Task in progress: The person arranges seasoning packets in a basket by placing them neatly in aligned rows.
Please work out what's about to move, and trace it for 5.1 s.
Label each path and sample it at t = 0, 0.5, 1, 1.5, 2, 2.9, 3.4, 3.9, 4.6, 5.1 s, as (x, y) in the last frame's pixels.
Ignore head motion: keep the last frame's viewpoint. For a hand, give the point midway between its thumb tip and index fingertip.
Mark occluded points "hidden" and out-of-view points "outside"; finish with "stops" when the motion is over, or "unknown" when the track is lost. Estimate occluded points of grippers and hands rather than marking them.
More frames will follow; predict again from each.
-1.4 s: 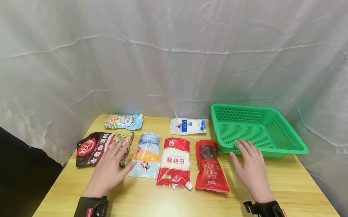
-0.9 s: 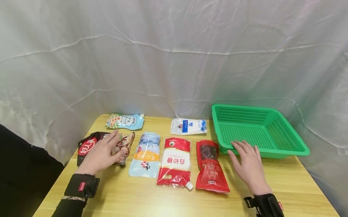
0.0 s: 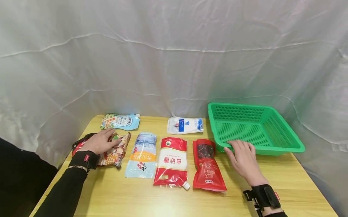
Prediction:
dark red fish seasoning packet: (101, 150) (101, 150) (101, 149) (102, 148) (105, 142) (148, 144) (158, 150) (161, 151) (162, 149) (173, 139)
left hand: (120, 135) (123, 137) (123, 137) (121, 136) (122, 129) (162, 133) (174, 140) (175, 142) (178, 142) (176, 126)
right hand: (227, 145) (227, 145) (227, 146) (227, 145) (227, 145) (227, 146) (223, 143) (193, 144) (176, 149) (186, 140)

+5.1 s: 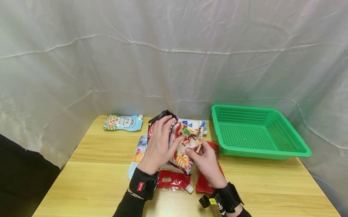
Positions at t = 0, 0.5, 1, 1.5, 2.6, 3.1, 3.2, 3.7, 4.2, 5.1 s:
dark red fish seasoning packet: (176, 141) (190, 129) (196, 122) (192, 123) (185, 119) (193, 124) (195, 126) (198, 130) (203, 127) (200, 127)
left hand: (179, 128) (172, 125) (175, 127) (184, 132) (175, 127) (177, 128) (178, 129) (180, 130) (180, 129) (173, 129)
right hand: (190, 143) (204, 135) (209, 133) (206, 134) (216, 130) (211, 131) (209, 132) (206, 137) (209, 134) (210, 133)

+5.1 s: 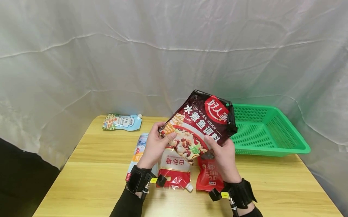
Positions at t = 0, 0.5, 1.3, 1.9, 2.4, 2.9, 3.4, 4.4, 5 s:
dark red fish seasoning packet: (200, 125) (198, 130) (200, 133) (228, 113) (265, 102) (278, 108) (282, 116) (288, 123) (290, 125)
left hand: (173, 128) (171, 129) (175, 128) (186, 120) (210, 126) (217, 130) stops
right hand: (210, 131) (222, 130) (219, 134) (245, 114) (282, 99) (293, 106) (297, 112) (313, 117) (282, 108)

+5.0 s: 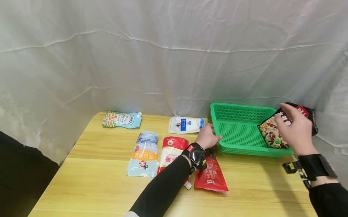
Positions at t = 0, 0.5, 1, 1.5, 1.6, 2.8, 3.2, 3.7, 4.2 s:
left hand: (218, 131) (218, 131) (218, 131) (218, 131) (217, 131) (170, 142) (171, 144) stops
right hand: (281, 108) (241, 130) (227, 144) stops

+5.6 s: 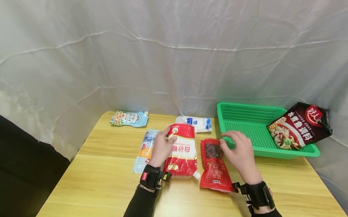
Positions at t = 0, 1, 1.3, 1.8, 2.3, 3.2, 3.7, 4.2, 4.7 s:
red and white sugar pouch with spout: (181, 149) (184, 145) (186, 145) (193, 146) (192, 155) (191, 159) (188, 149) (184, 137) (186, 134)
left hand: (173, 131) (175, 127) (176, 126) (176, 126) (179, 133) (182, 138) (175, 131) (167, 123) (168, 123)
right hand: (223, 138) (196, 136) (197, 136) (202, 136) (196, 143) (193, 145) (201, 136) (204, 133) (199, 137)

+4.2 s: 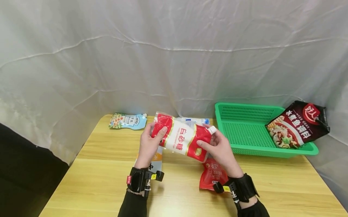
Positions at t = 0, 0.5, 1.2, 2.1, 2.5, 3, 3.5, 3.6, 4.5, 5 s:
red and white sugar pouch with spout: (182, 138) (184, 136) (188, 137) (194, 147) (193, 145) (191, 136) (191, 132) (191, 132) (197, 132) (194, 138)
left hand: (164, 125) (166, 125) (169, 127) (178, 142) (176, 139) (172, 134) (170, 130) (171, 131) (174, 132) (180, 137)
right hand: (201, 134) (197, 138) (200, 141) (208, 149) (208, 145) (213, 131) (203, 132) (202, 133) (208, 134) (204, 138)

